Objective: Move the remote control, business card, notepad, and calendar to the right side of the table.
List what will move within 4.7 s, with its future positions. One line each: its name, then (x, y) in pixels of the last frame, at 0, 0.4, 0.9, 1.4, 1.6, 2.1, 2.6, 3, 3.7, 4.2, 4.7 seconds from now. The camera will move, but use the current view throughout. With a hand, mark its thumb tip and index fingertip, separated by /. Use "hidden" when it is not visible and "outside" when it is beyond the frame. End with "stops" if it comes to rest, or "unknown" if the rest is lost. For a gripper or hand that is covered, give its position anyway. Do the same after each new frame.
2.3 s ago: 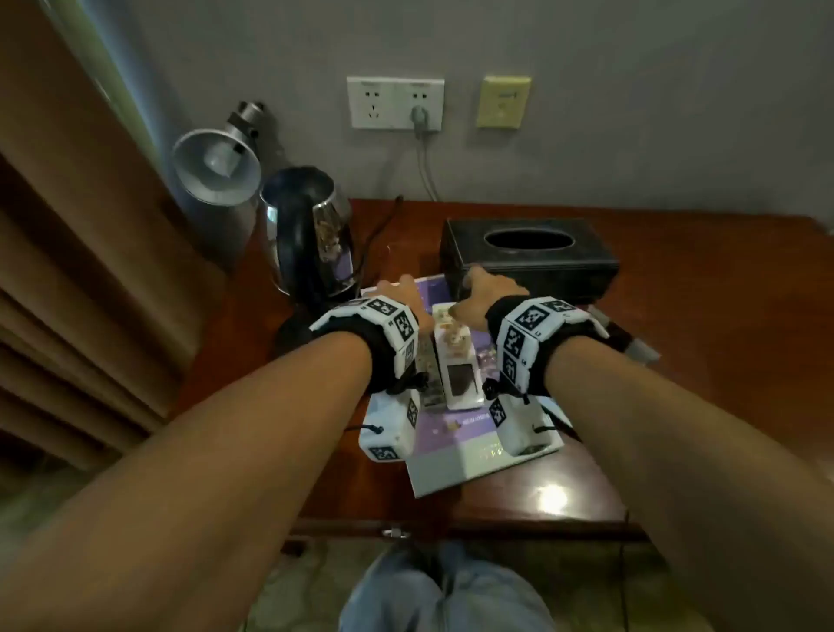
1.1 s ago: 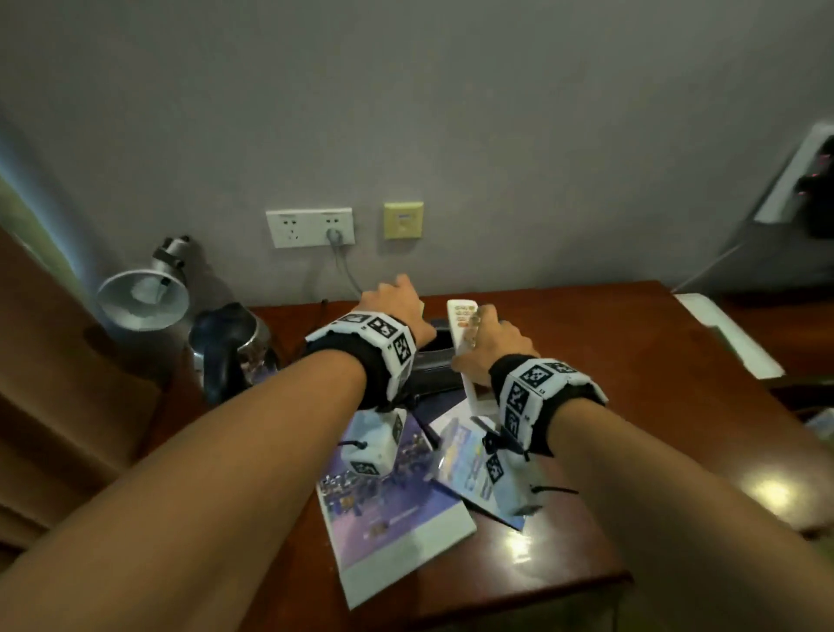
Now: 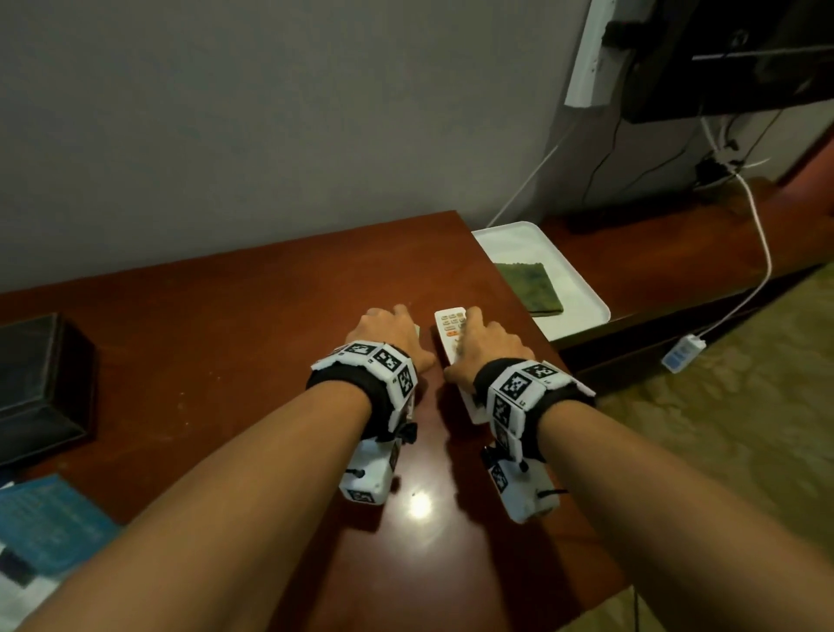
grey TV remote: hidden (408, 384) (388, 397) stops
black tissue box: (42, 387) (42, 387) (42, 387) (42, 387) (4, 402) outside (353, 139) (392, 254) (389, 264) stops
teal and white business card: (50, 528) (50, 528) (50, 528) (50, 528) (50, 528) (50, 528) (50, 528) (50, 528) (50, 528) (50, 528) (61, 488)
left hand: (432, 355)/(397, 320) (421, 372)/(393, 333) outside outside outside outside (312, 157)/(302, 128) (370, 274)/(367, 254) outside outside outside
right hand: (446, 373)/(470, 322) (449, 379)/(471, 336) (58, 215)/(99, 155) outside outside outside (357, 142)/(343, 110) (404, 263)/(395, 244) (136, 205)/(137, 183) outside (96, 501)/(112, 461)

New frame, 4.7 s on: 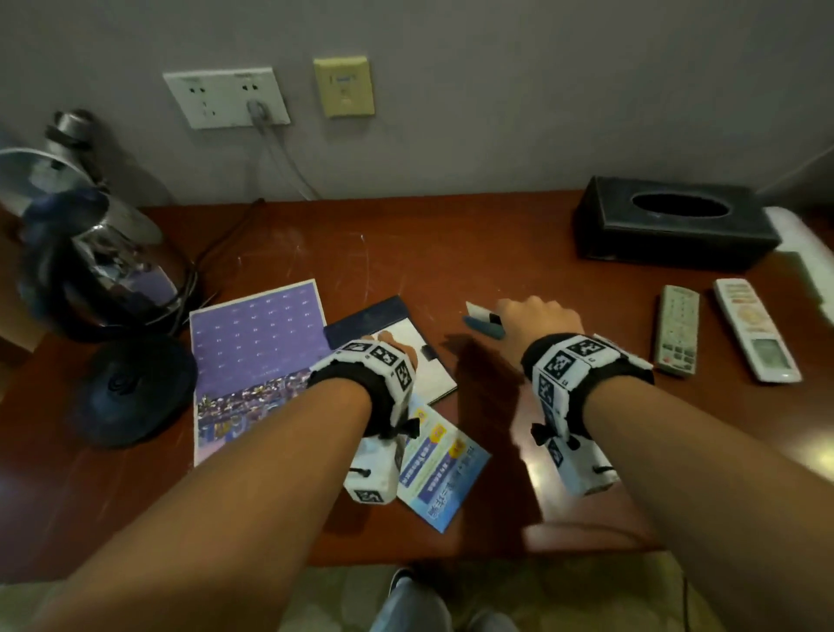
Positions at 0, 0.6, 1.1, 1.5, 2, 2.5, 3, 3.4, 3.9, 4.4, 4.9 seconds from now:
blue leaflet with yellow stripes: (437, 466) (768, 412) outside outside outside outside outside outside outside outside hidden
teal and white business card: (486, 321) outside outside outside hidden hidden hidden hidden hidden hidden hidden
notepad in dark holder: (397, 345) (397, 345) (397, 345) (397, 345) (397, 345) (377, 358) (402, 347) (624, 253) (826, 341) (779, 372) (727, 355)
left hand: (401, 399)/(396, 377) (662, 378)/(669, 360) (705, 384)/(698, 364) (679, 278)/(670, 250) (319, 240)/(294, 194) (314, 410)/(283, 373) (330, 380)/(305, 346) (511, 273)/(488, 233) (687, 329)/(671, 292) (655, 324)/(640, 287) (312, 305)/(282, 272)
right hand: (505, 335)/(503, 315) outside (833, 420)/outside (820, 303)/(829, 262) (442, 254)/(443, 214) (343, 403)/(365, 332) (363, 392)/(378, 324) (548, 304)/(579, 244) (737, 361)/(780, 325) (718, 357)/(758, 326) (403, 287)/(416, 253)

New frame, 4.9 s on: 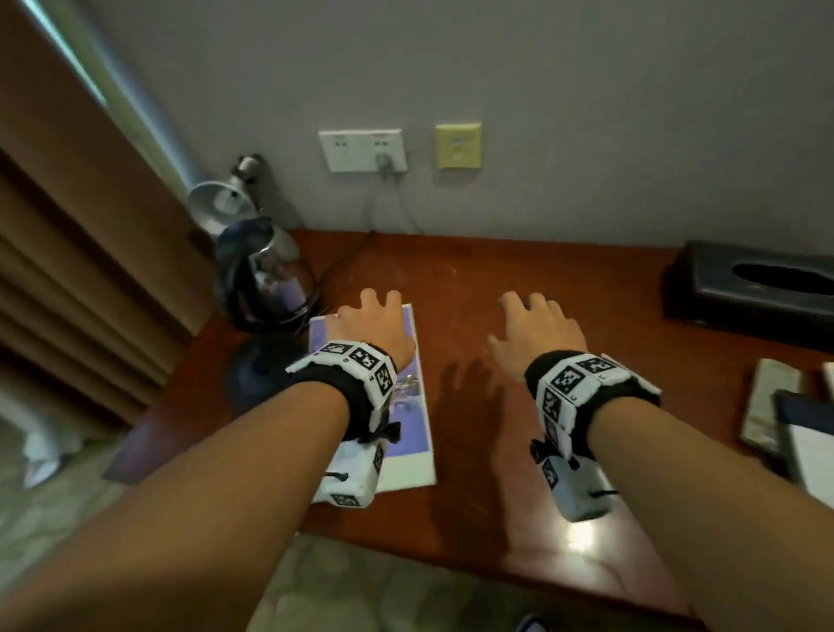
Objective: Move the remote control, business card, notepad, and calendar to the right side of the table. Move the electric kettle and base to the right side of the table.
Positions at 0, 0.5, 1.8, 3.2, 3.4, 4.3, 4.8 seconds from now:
purple calendar: (380, 397) (365, 399) (811, 388) hidden hidden hidden (812, 446)
steel electric kettle: (265, 275) (265, 275) (265, 275) (265, 275) (265, 275) (310, 217) (578, 211)
round black kettle base: (265, 370) (265, 370) (265, 370) (265, 370) (271, 376) (377, 316) (662, 330)
left hand: (419, 331)/(399, 300) (343, 429)/(313, 404) (817, 415)/(741, 347) (227, 328)/(203, 307) (242, 305)/(209, 289) (297, 222)/(284, 168) (574, 209)/(583, 135)
right hand: (496, 328)/(510, 299) (388, 401)/(413, 377) outside (271, 339)/(288, 313) (250, 367)/(266, 336) (378, 312)/(369, 294) (688, 321)/(683, 305)

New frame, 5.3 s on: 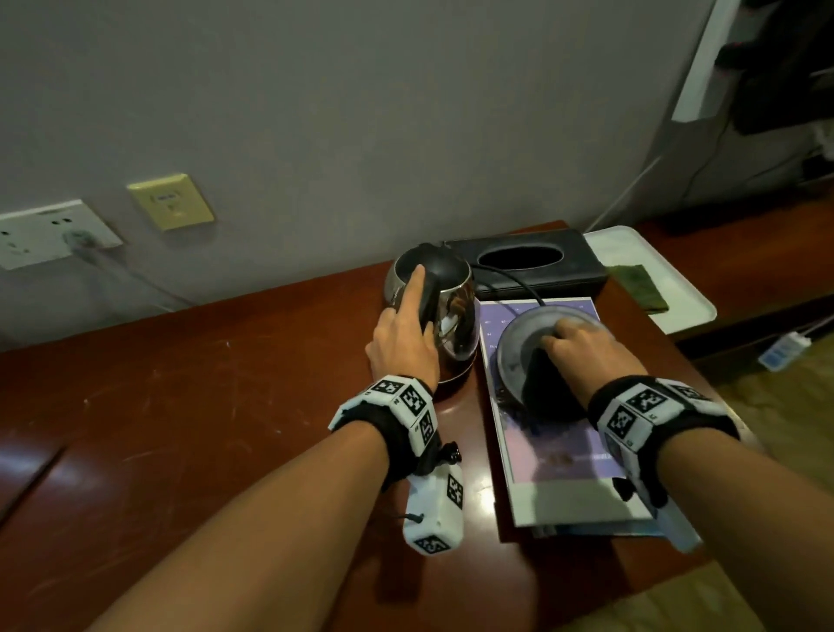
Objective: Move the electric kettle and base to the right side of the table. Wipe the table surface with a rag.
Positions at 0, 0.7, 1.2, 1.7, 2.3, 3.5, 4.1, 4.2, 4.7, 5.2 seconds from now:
thin black pen: (33, 485) (33, 485) (35, 481) (37, 477) (345, 335) (600, 417) stops
green rag: (637, 287) (637, 287) (637, 287) (637, 287) (637, 287) (637, 287) (637, 287) (637, 287) (626, 274) (681, 226)
left hand: (428, 320)/(414, 262) (373, 274)/(339, 243) outside (17, 494)/(15, 494) (332, 355)/(332, 340) (724, 252)/(702, 222) (704, 229)/(683, 208) (698, 226)/(679, 206) (633, 237)/(624, 222) (677, 181)/(656, 168)
right hand: (555, 361)/(544, 339) (491, 290)/(493, 268) (74, 367)/(90, 341) (112, 439)/(128, 418) (482, 338)/(513, 316) (799, 261)/(800, 247) (752, 245)/(737, 226) (731, 253)/(717, 237) (633, 306)/(612, 280) (688, 211)/(686, 209)

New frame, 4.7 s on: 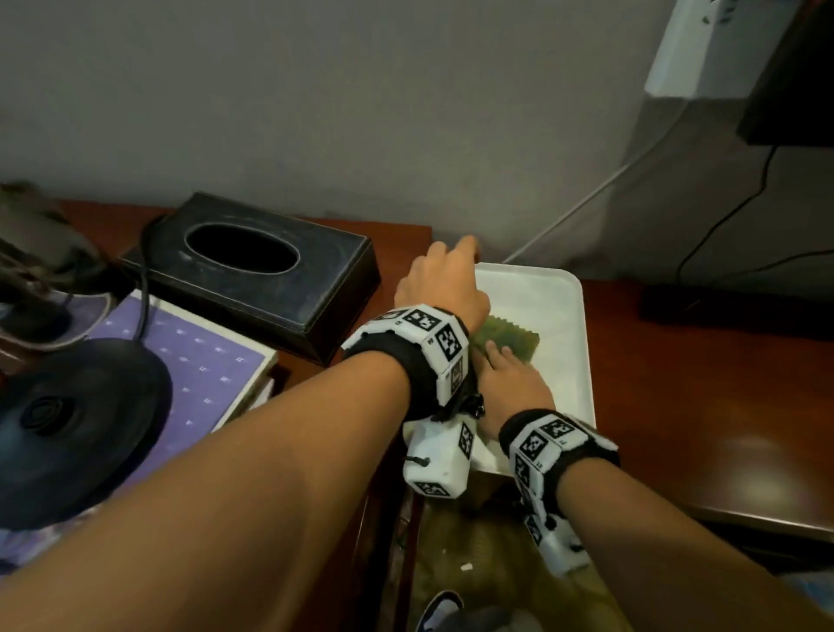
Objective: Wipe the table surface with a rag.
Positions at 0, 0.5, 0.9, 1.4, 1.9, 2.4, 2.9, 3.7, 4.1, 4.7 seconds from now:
green rag: (502, 347) (507, 294) outside outside outside outside outside outside outside outside
left hand: (474, 287)/(475, 257) (422, 186)/(413, 149) outside unknown
right hand: (476, 398)/(476, 346) (499, 266)/(526, 263) outside unknown

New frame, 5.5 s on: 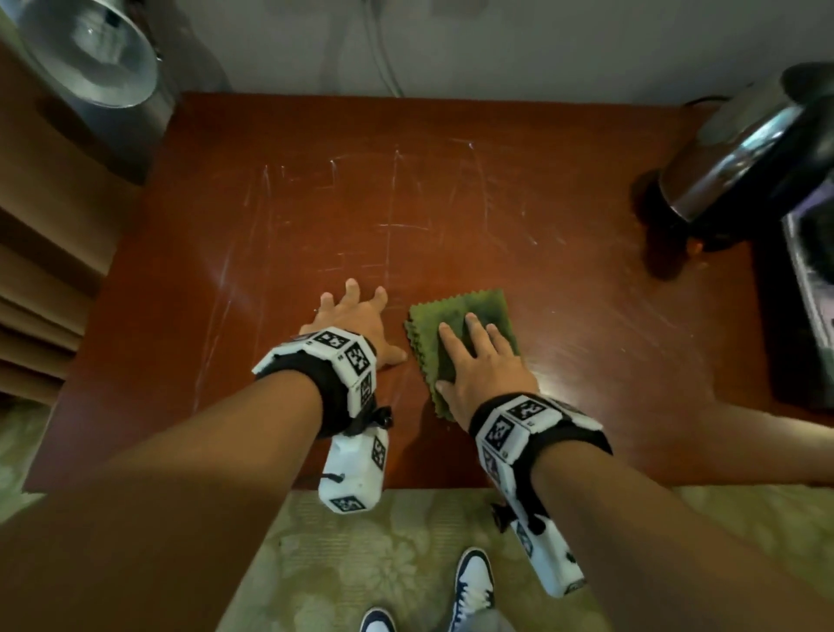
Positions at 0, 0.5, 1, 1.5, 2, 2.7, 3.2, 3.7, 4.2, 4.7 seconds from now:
green rag: (463, 348) (444, 274) (475, 268) (453, 207) (460, 200) (439, 209) (386, 151) (303, 180) (278, 228) (255, 164)
left hand: (406, 355)/(382, 287) (398, 357)/(381, 286) (417, 299)/(390, 245) (397, 255)/(397, 216) (390, 229)/(369, 185) (398, 216)/(384, 173) (354, 222)/(311, 178) (258, 259)/(222, 199) (251, 266)/(222, 202) (241, 265)/(228, 204)
right hand: (437, 375)/(444, 319) (417, 300)/(425, 253) (449, 302)/(451, 252) (425, 232)/(439, 194) (436, 224)/(448, 187) (418, 234)/(422, 196) (367, 185)/(368, 155) (291, 210)/(288, 176) (266, 259)/(263, 217) (250, 197)/(254, 163)

